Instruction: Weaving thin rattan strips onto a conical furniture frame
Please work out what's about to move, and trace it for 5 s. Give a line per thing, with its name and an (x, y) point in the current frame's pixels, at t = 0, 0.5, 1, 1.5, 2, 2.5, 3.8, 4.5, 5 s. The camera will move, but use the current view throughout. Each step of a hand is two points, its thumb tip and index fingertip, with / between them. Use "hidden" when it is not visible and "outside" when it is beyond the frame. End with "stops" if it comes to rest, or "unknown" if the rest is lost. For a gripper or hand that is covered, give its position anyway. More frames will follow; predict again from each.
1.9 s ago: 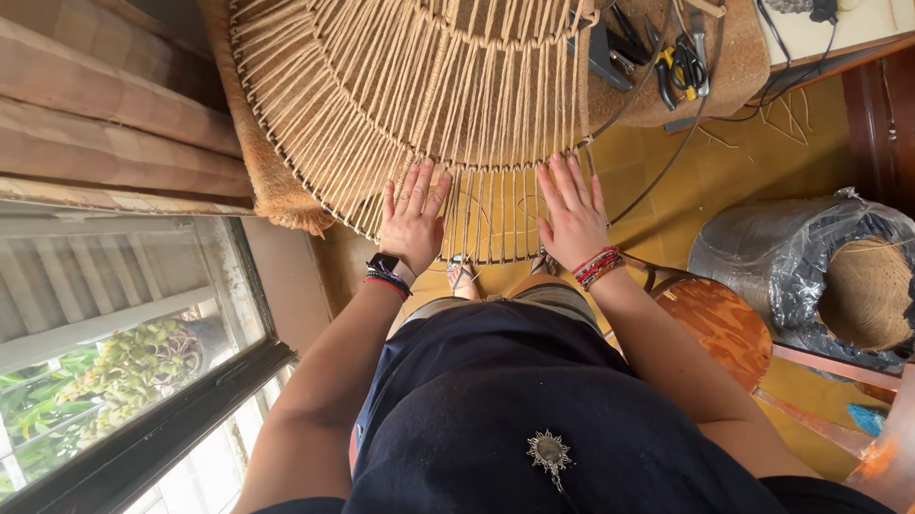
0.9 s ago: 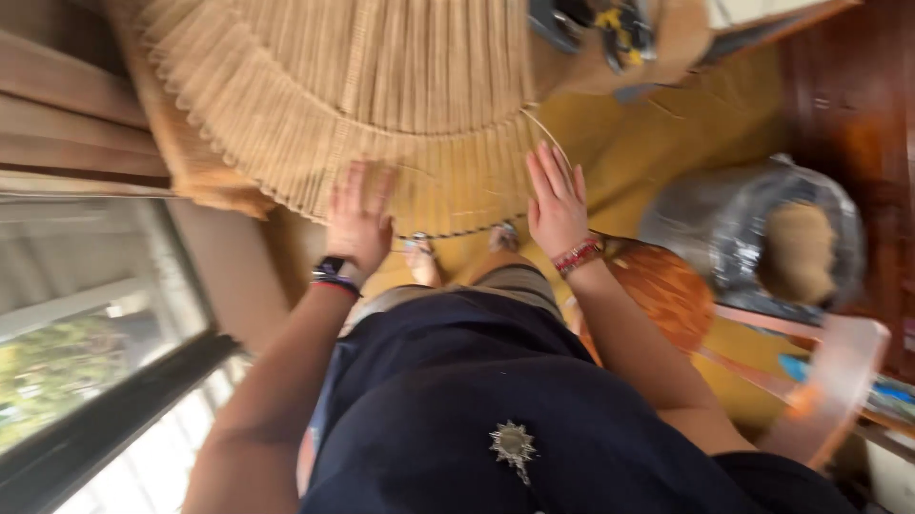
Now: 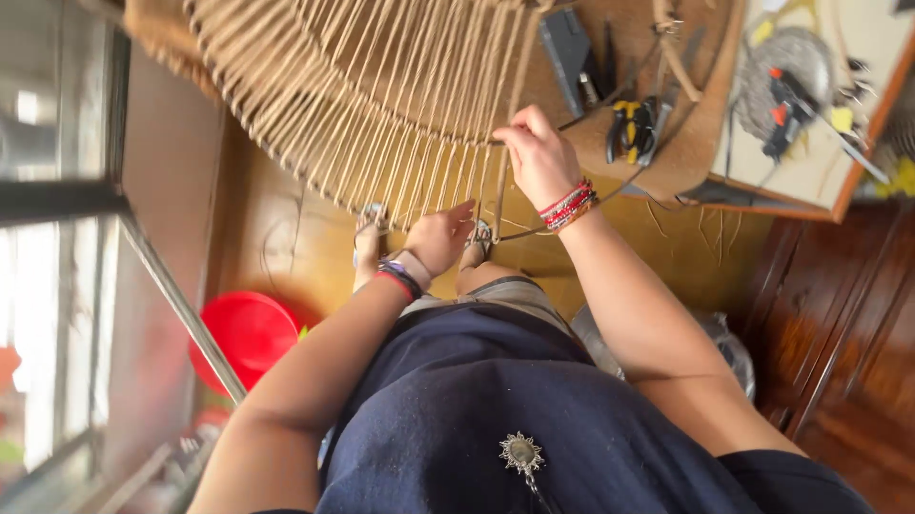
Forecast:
long thin rattan strip: (496, 144) (521, 186) (513, 145) (540, 215) (515, 315) (526, 313) (462, 316) (465, 317) (453, 278)
left hand: (473, 224)/(476, 208) (476, 225)/(478, 228) (477, 250)/(470, 232) (471, 279)/(473, 295) (403, 297)/(403, 303) (454, 213)/(442, 203) (454, 332)/(464, 335) (452, 297)/(460, 277) (450, 291)/(464, 274)
right hand: (508, 140)/(499, 137) (528, 215)/(512, 211) (536, 160)/(515, 156) (486, 274)/(475, 266) (549, 311)/(557, 330) (527, 304)/(526, 326) (490, 343)/(486, 344) (480, 306)/(466, 308) (471, 327)/(471, 332)

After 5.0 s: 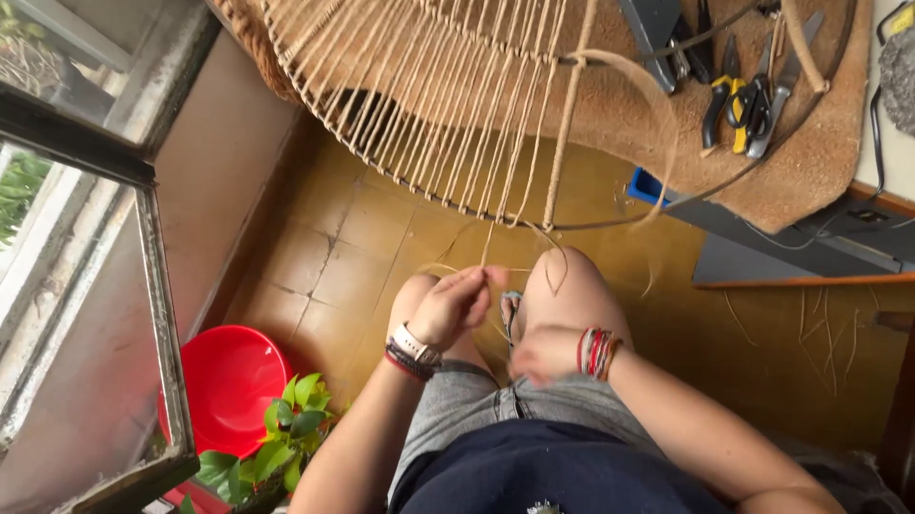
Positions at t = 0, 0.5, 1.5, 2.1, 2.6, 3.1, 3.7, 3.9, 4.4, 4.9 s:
long thin rattan strip: (493, 270) (519, 277) (506, 282) (505, 269) (598, 232) (509, 188) (503, 250) (524, 250) (634, 237) (560, 265)
left hand: (486, 289)/(509, 273) (488, 368)/(469, 364) (501, 289)/(515, 264) (510, 263)/(490, 215) (513, 235)/(497, 219) (504, 242)/(497, 248) (510, 276)/(514, 292) (518, 279)/(537, 300) (402, 273)/(388, 256) (527, 219)/(523, 201)
right hand: (506, 366)/(505, 376) (508, 293)/(494, 298) (512, 333)/(516, 342) (512, 305)/(518, 286) (667, 249)/(648, 231) (548, 183)/(553, 210) (531, 249)/(533, 224) (517, 325)/(523, 329) (637, 246)/(640, 293) (580, 273)/(564, 285)

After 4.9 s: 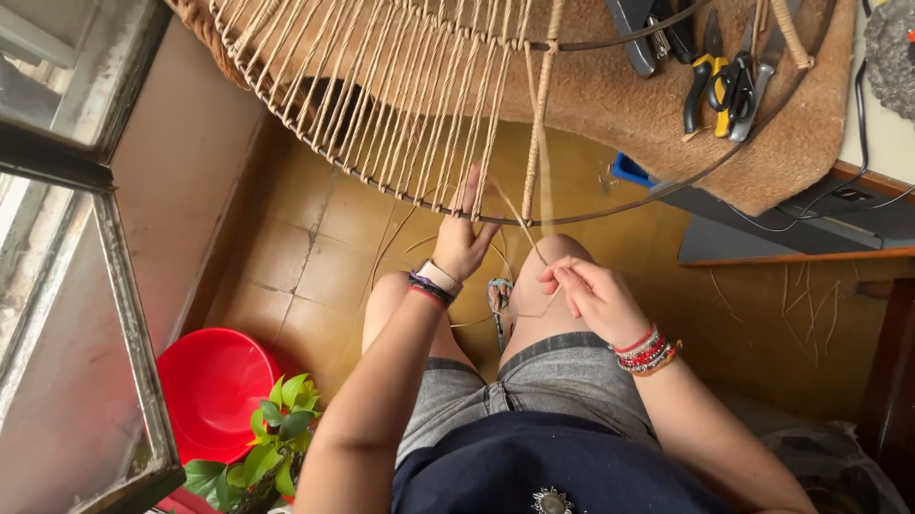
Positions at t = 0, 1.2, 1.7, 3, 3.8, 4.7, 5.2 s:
long thin rattan strip: (540, 257) (486, 295) (492, 284) (485, 282) (477, 327) (592, 23) outside
left hand: (505, 210)/(500, 191) (471, 283)/(495, 272) (475, 302)/(482, 316) (478, 288)/(486, 286) (470, 283)/(477, 264) (538, 13)/(530, 22) outside
right hand: (560, 266)/(545, 278) (497, 356)/(498, 360) (503, 311)/(486, 311) (499, 326)/(510, 344) (495, 325)/(492, 332) (584, 145)/(574, 102) (540, 25)/(535, 11)

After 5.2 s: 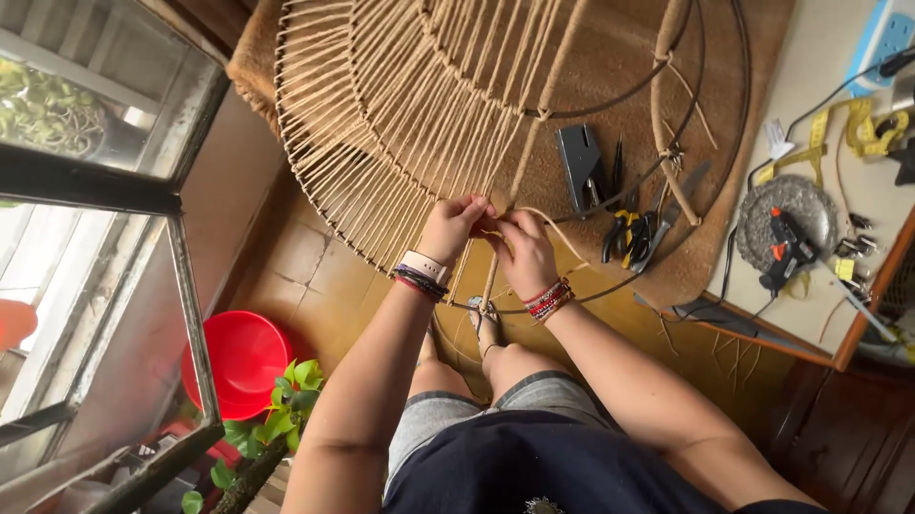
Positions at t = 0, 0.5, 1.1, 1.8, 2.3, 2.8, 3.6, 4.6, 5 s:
long thin rattan strip: (543, 217) (522, 240) (537, 248) (528, 343) (521, 321) (487, 290) (470, 309) (468, 296) (464, 299)
left hand: (490, 198)/(498, 208) (477, 261)/(482, 269) (413, 295)/(403, 291) (461, 305)/(470, 320) (447, 315)/(468, 315) (459, 311)/(472, 304) (452, 319)/(471, 311) (465, 284)/(471, 285) (465, 332)/(466, 331)
right hand: (489, 231)/(487, 223) (520, 252)/(527, 287) (545, 253)/(533, 279) (542, 323)/(534, 305) (458, 343)/(457, 354) (460, 363)/(468, 366) (465, 331)/(460, 335) (469, 383)/(467, 393) (467, 341)/(461, 352)

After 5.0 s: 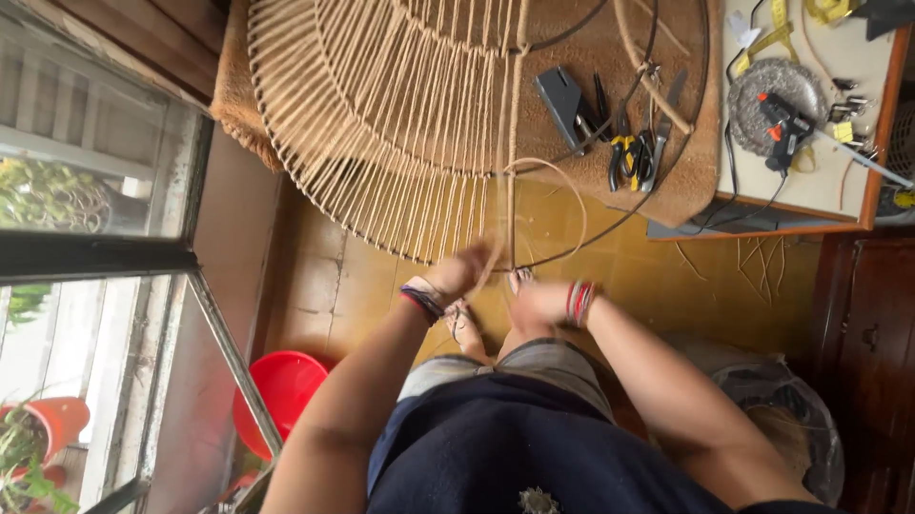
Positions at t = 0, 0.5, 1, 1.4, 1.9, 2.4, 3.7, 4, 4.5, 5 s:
long thin rattan strip: (493, 260) (491, 243) (489, 229) (485, 225) (502, 114) (512, 46) (546, 164) (513, 223) (541, 232) (502, 266)
left hand: (504, 290)/(504, 292) (471, 234)/(488, 231) (471, 290)/(477, 291) (476, 275)/(476, 283) (511, 65)/(506, 14) (502, 33)/(508, 43) (500, 141)/(503, 132) (523, 264)/(533, 274) (511, 200)/(517, 202) (501, 254)/(496, 264)
right hand: (508, 298)/(505, 310) (515, 324)/(519, 335) (507, 248)/(507, 263) (505, 243)/(496, 248) (523, 210)/(520, 205) (561, 60)/(549, 66) (562, 191)/(560, 222) (540, 193)/(529, 174) (519, 296)/(526, 303) (522, 296)/(528, 305)

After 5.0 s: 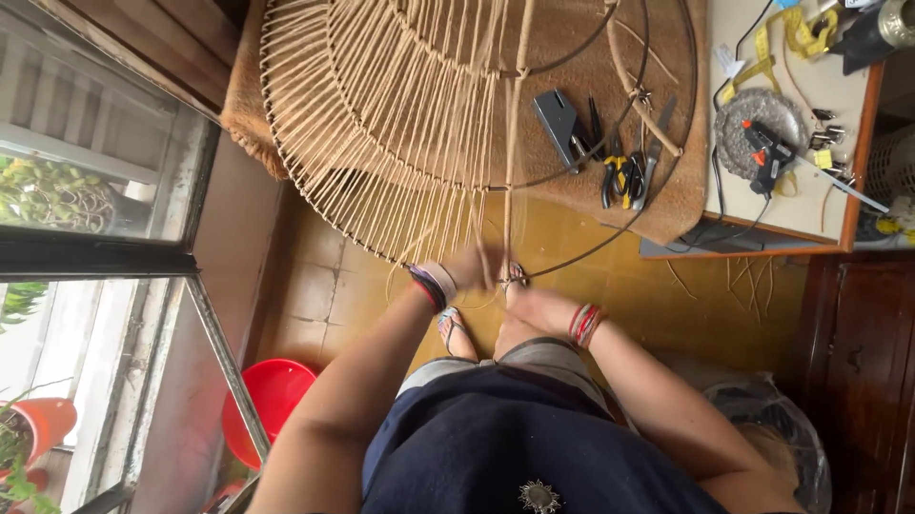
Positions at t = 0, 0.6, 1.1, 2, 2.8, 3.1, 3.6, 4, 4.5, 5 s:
long thin rattan strip: (493, 278) (508, 228) (503, 245) (490, 212) (485, 210) (482, 204) (475, 222) (487, 74) outside outside
left hand: (493, 267)/(488, 276) (492, 325)/(495, 327) (496, 280)/(516, 278) (484, 216)/(502, 196) (479, 235)/(481, 241) (477, 234)/(490, 238) (475, 199)/(487, 205) (477, 84)/(471, 49) outside outside
right hand: (512, 308)/(519, 317) (520, 244)/(511, 252) (518, 265)/(518, 288) (507, 302)/(511, 312) (502, 278)/(501, 289) (506, 205)/(501, 215) (486, 266)/(486, 276) (533, 77)/(533, 27) outside outside

